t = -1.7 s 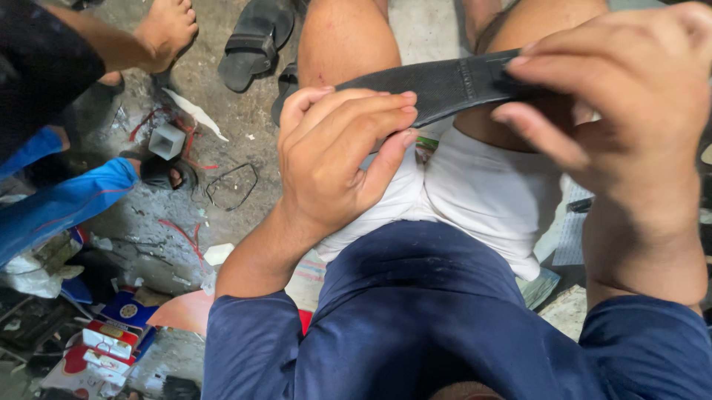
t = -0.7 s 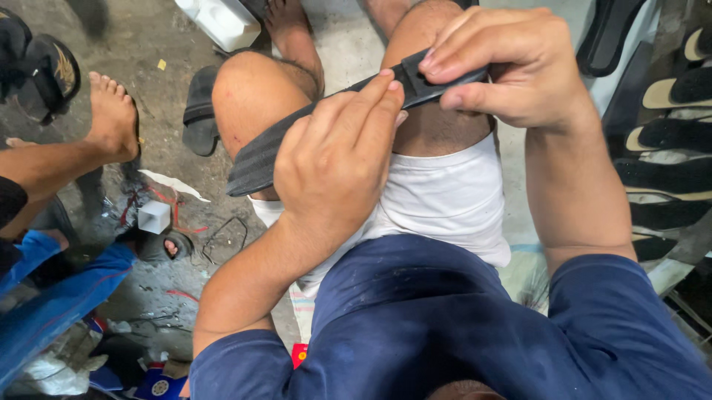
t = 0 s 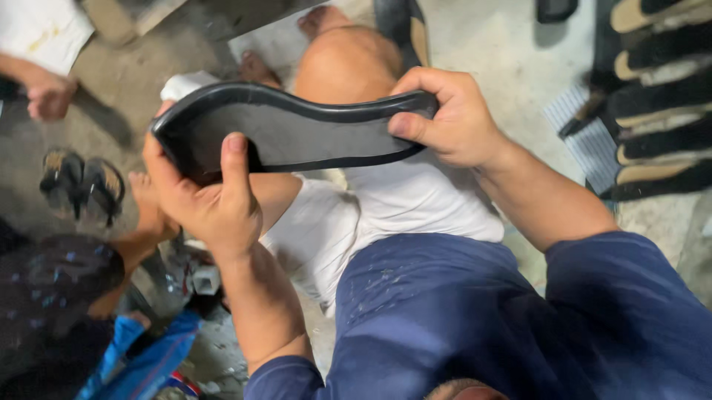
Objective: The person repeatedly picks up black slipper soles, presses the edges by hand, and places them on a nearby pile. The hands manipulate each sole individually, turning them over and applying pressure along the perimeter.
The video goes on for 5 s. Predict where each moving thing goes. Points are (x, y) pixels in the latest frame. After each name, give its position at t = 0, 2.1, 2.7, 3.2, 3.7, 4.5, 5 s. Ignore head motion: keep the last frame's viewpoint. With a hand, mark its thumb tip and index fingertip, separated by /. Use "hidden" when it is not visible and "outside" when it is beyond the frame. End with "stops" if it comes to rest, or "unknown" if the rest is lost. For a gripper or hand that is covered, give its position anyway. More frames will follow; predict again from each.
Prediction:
black slipper sole with grey footbed: (291, 130) (556, 4) outside stops
tan-backed slipper insole with black edging: (417, 39) (417, 39) (411, 23) outside outside outside outside
black ribbed rubber outsole: (395, 27) (395, 27) outside outside outside (369, 100) (369, 100)
left hand: (239, 137)/(178, 113) (405, 12)/outside outside (432, 11)/outside (342, 107)/outside outside (98, 1)/outside
right hand: (391, 122)/(396, 97) (504, 10)/outside (401, 80)/(414, 58) (428, 58)/(390, 38) (527, 31)/outside outside outside

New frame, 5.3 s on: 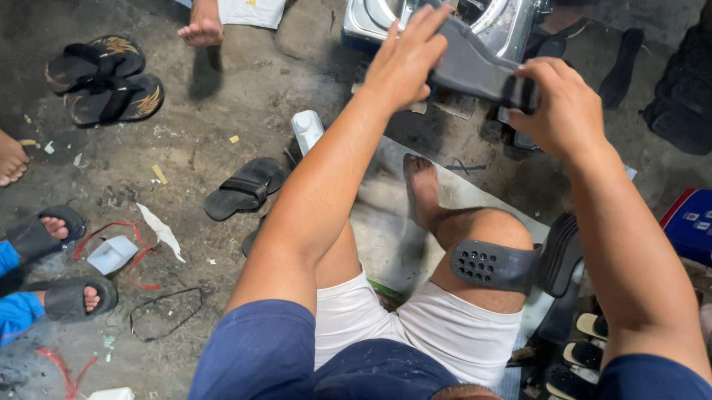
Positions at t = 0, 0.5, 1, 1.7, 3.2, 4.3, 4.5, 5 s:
tan-backed slipper insole with black edging: (473, 64) (419, 25) (407, 38) (507, 302) (501, 316) stops
black ribbed rubber outsole: (498, 267) (498, 267) (498, 267) hidden (623, 258) outside outside outside
left hand: (423, 84)/(431, 59) (420, 46)/(404, 11) (411, 59)/(387, 12) (501, 259)/(527, 241) (584, 254)/(648, 201) (535, 70)/(510, 28) outside (408, 2)/outside
right hand: (514, 110)/(523, 76) (536, 162)/(570, 124) (540, 273)/(554, 244) (703, 363)/outside (700, 296)/(704, 240) (578, 69)/(615, 35) (570, 13)/outside outside

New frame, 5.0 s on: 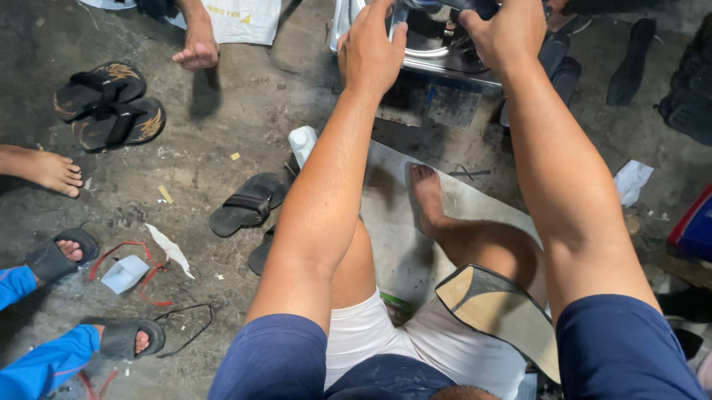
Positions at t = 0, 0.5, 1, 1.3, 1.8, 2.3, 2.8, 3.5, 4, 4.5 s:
tan-backed slipper insole with black edging: (506, 317) (506, 317) (506, 317) (506, 317) (506, 317) (506, 317) (552, 269) (503, 264) (543, 277) (552, 276)
black ribbed rubber outsole: (439, 6) (469, 54) (416, 32) (379, 27) (384, 45) (652, 319) (652, 354) (615, 395) (519, 295) (539, 303)
left hand: (401, 25)/(390, 1) (432, 82)/(435, 47) (397, 45)/(386, 20) (382, 22)/(357, 20) (410, 66)/(388, 51) (586, 342)/(615, 275) (557, 277)/(572, 262) (503, 236)/(516, 189) (525, 295)/(558, 256) (539, 327)/(583, 286)
right hand: (466, 16)/outside (489, 74)/(507, 37) (531, 110)/(561, 68) (571, 156)/(602, 125) (636, 251)/(654, 230) outside outside (675, 393)/(661, 343) (566, 314)/(591, 292) (575, 318)/(603, 300)

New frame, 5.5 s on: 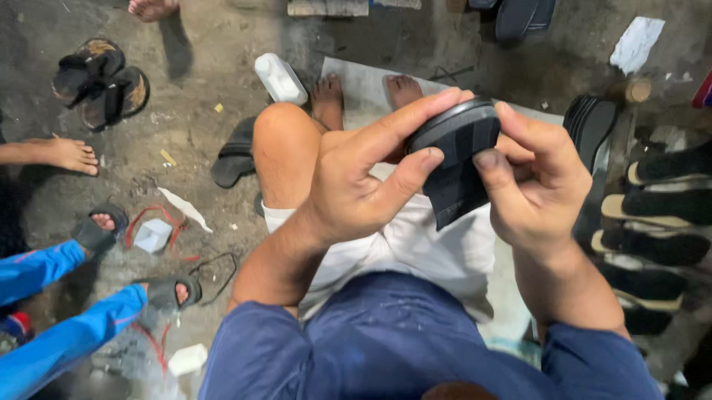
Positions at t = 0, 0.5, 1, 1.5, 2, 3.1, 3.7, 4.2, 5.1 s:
tan-backed slipper insole with black edging: (451, 114) (394, 196) (442, 122) (409, 155) (405, 144) (404, 159) (423, 165) (426, 162) (410, 158)
black ribbed rubber outsole: (458, 161) (421, 197) (474, 146) (451, 181) (454, 178) (427, 184) (426, 181) (424, 172) (409, 159)
left hand: (434, 171)/(439, 119) (374, 124)/(363, 88) (386, 212)/(372, 165) (421, 232)/(419, 204) (422, 224)/(426, 215) (402, 201)/(402, 163) (419, 169)/(422, 144) (402, 153)/(402, 133) (355, 125)/(343, 99)
right hand: (482, 170)/(501, 132) (457, 238)/(458, 196) (546, 116)/(553, 93) (479, 146)/(489, 137) (479, 151)/(497, 137) (457, 160)/(467, 153) (450, 160)/(462, 156) (450, 150)/(463, 143) (477, 194)/(484, 171)

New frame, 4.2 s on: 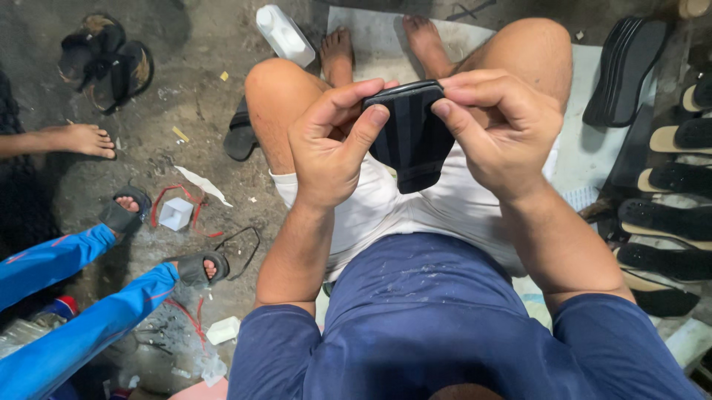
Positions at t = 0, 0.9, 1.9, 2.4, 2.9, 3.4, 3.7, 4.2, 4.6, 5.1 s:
tan-backed slipper insole with black edging: (406, 122) (393, 116) (429, 111) (419, 119) (414, 115) (422, 124) (424, 121) (522, 179) (493, 189) (446, 191)
black ribbed rubber outsole: (408, 133) (393, 118) (429, 109) (419, 116) (413, 112) (422, 121) (423, 118) (521, 175) (493, 184) (445, 186)
left hand: (381, 113)/(379, 88) (323, 85)/(305, 55) (465, 137)/(468, 112) (447, 138)/(446, 120) (440, 139)/(444, 117) (438, 141)/(441, 123) (437, 136)/(439, 118) (505, 196)/(529, 168) (482, 207)/(497, 181) (425, 223)/(409, 206)
right hand: (437, 103)/(452, 92) (475, 149)/(482, 122) (497, 133)/(503, 115) (499, 135)/(495, 117) (509, 131)/(505, 114) (518, 136)/(507, 112) (525, 126)/(511, 104) (680, 241)/(674, 185) (531, 250)/(534, 216) (445, 242)/(452, 211)

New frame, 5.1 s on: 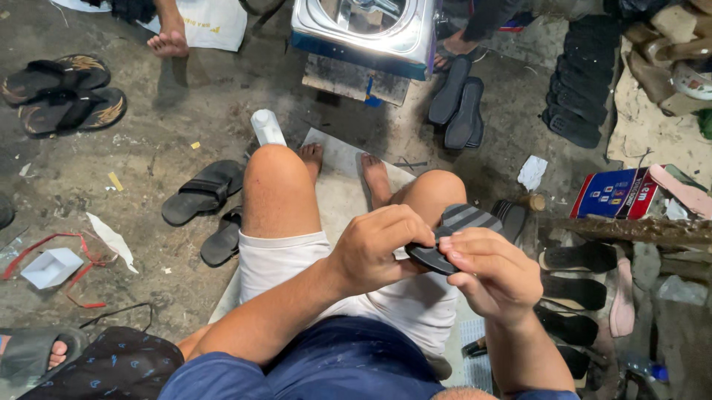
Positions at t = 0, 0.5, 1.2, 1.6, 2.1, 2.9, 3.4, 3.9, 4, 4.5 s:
tan-backed slipper insole with black edging: (454, 239) (427, 234) (443, 228) (440, 228) (427, 229) (421, 231) (414, 234) (403, 236) (400, 235) (410, 232)
black ribbed rubber outsole: (454, 236) (427, 232) (443, 226) (440, 226) (427, 227) (421, 229) (414, 232) (403, 235) (400, 233) (410, 230)
left hand: (429, 264)/(426, 244) (422, 247)/(414, 225) (431, 248)/(428, 227) (424, 248)/(427, 227) (420, 247)/(420, 222) (417, 247)/(427, 223) (430, 244)/(437, 222) (429, 245)/(436, 227) (427, 244)/(435, 226) (424, 241)/(434, 222)
right hand: (447, 278)/(455, 256) (432, 249)/(443, 222) (445, 238)/(456, 223) (446, 237)/(459, 224) (439, 244)/(445, 226) (444, 241)/(448, 226) (448, 238)/(451, 225) (458, 235)/(459, 225) (458, 234)/(459, 225) (468, 231)/(463, 221)

